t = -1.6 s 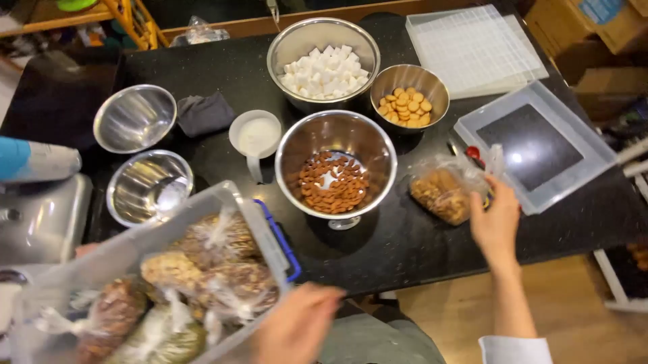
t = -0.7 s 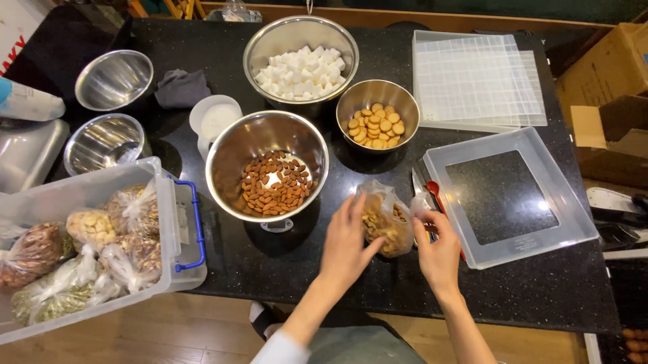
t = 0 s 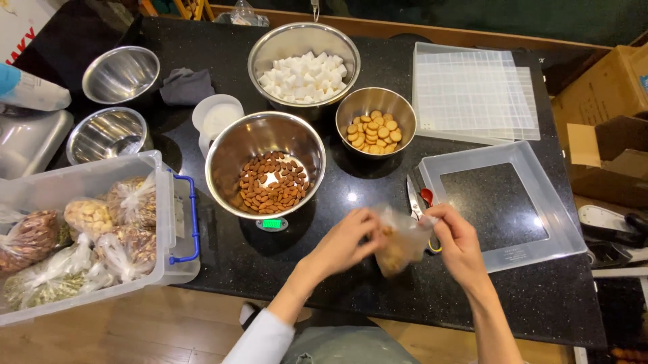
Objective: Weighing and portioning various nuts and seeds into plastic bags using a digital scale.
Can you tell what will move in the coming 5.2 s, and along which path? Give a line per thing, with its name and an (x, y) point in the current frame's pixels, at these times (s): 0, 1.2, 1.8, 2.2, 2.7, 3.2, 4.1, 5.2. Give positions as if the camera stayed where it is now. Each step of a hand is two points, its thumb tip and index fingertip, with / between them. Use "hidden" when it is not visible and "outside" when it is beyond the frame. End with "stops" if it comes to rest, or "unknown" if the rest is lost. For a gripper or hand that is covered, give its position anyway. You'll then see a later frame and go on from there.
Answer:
clear plastic bag of cashews: (398, 243) (338, 257) (366, 256) (328, 251) (306, 248) (307, 250) (333, 257) (302, 252)
handful of cashews: hidden hidden hidden hidden (311, 211) (270, 183) hidden hidden
left hand: (382, 242)/(372, 243) (327, 236)/(324, 256) (336, 261)/(344, 249) (291, 254)/(296, 235) (271, 245)/(275, 224) (284, 253)/(291, 235) (306, 275)/(309, 256) (275, 259)/(284, 243)
right hand: (434, 219)/(420, 223) (338, 263)/(352, 256) (346, 259)/(355, 256) (317, 246)/(329, 243) (303, 222)/(305, 231) (252, 168)/(266, 171) (328, 272)/(319, 257) (258, 165)/(262, 164)

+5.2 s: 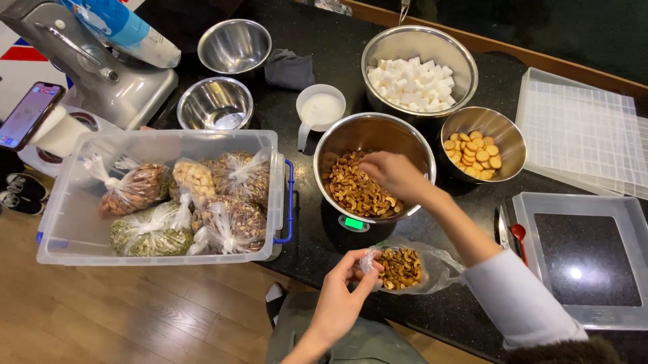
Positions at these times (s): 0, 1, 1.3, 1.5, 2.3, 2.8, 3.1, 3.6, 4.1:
clear plastic bag of cashews: (403, 268) (407, 280) (416, 278) (417, 274) (415, 277) stops
handful of cashews: hidden hidden (427, 266) (423, 199) (410, 181) hidden hidden hidden hidden
left hand: (376, 268)/(381, 254) (396, 287)/(399, 272) (388, 264)/(390, 248) (387, 264)/(390, 249) (384, 269)/(389, 257) (407, 292)/(409, 275) (385, 283)/(387, 265) (387, 278)/(391, 261) (401, 289)/(401, 276)
right hand: (360, 167)/(358, 165) (398, 271)/(400, 273) (419, 262)/(406, 265) (415, 192)/(412, 201) (403, 173)/(393, 184) (401, 288)/(404, 279) (411, 271)/(411, 283) (428, 166)/(412, 160) (459, 272)/(466, 276)

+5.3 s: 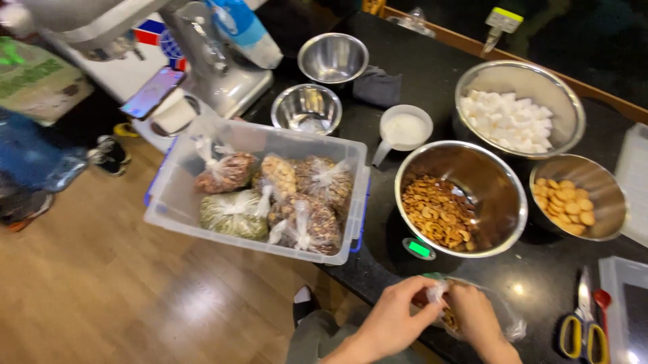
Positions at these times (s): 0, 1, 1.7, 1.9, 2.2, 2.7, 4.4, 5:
clear plastic bag of cashews: (452, 311) (451, 306) (463, 309) (450, 310) (449, 311) (480, 356) (379, 328) (323, 163)
left hand: (442, 303)/(442, 292) (432, 299)/(435, 293) (438, 307)/(440, 292) (437, 311)/(439, 298) (440, 314)/(440, 305) outside/(514, 354) (312, 306)/(323, 309) (319, 159)/(314, 156)
right hand: (445, 304)/(446, 299) (449, 309)/(444, 296) (497, 244)/(489, 228) (444, 319)/(437, 308) (467, 333)/(466, 306) outside/(483, 303) (401, 328)/(427, 331) (312, 186)/(312, 186)

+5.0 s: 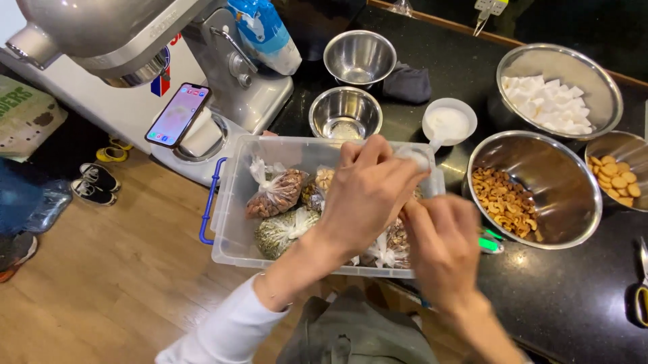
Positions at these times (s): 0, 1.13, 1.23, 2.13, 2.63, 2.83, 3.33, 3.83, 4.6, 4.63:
clear plastic bag of cashews: (410, 177) (384, 299) (381, 311) (285, 171) (293, 186) (312, 204) stops
clear plastic bag of walnuts: (390, 248) (390, 248) (390, 248) (390, 248) (369, 235) (387, 206) (581, 312) (588, 306) stops

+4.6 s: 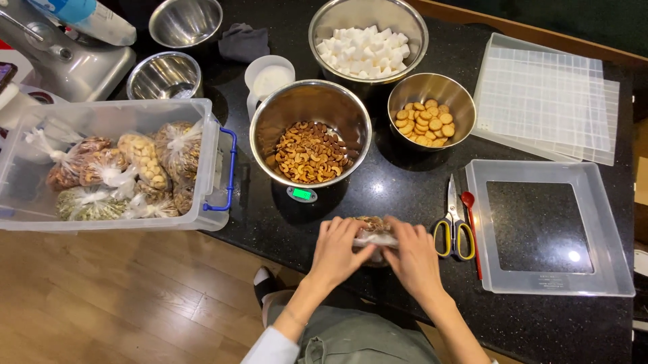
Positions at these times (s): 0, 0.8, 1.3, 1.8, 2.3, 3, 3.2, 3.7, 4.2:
clear plastic bag of walnuts: (374, 238) (381, 250) (375, 251) (377, 251) (360, 243) (353, 239) (356, 238) (366, 240) (374, 246)
handful of walnuts: hidden hidden hidden hidden (366, 231) (312, 152) stops
left hand: (374, 245)/(366, 228) (352, 238)/(353, 241) (358, 255)/(344, 251) (347, 239)/(357, 232) (329, 230)/(338, 216) (327, 222)/(342, 221) (327, 221)/(341, 217) (349, 240)/(351, 231) (337, 239)/(340, 236)
right hand: (381, 249)/(385, 219) (432, 249)/(466, 217) (406, 254)/(407, 219) (368, 246)/(362, 223) (359, 243)/(348, 219) (302, 162)/(308, 140) (308, 147)/(311, 131) (395, 230)/(395, 230) (438, 253)/(439, 248)

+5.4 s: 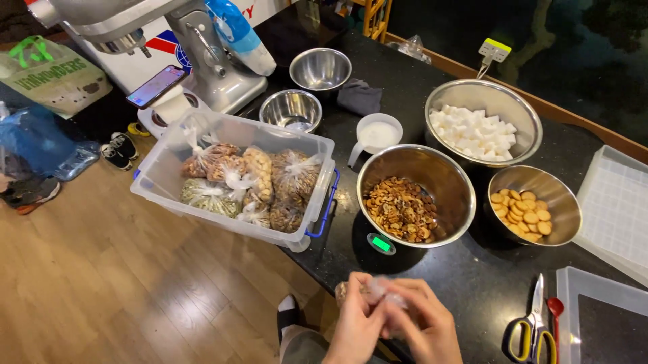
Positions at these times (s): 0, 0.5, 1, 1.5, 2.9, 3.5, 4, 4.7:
clear plastic bag of walnuts: (370, 296) (429, 342) outside (470, 345) (412, 318) (460, 319) (442, 317) (445, 317)
left hand: (393, 300)/(377, 290) (436, 309)/(439, 303) (496, 343)/(493, 338) (471, 323)/(470, 319) (484, 323)/(490, 323) (473, 312)/(458, 302) (447, 298)/(441, 297) (458, 314)/(449, 297)
right hand: (390, 308)/(383, 289) (446, 341)/(444, 324) outside/(498, 347) (516, 342)/(501, 340) (446, 342)/(440, 323) (471, 297)/(462, 297) (447, 317)/(448, 300) (462, 315)/(467, 310)

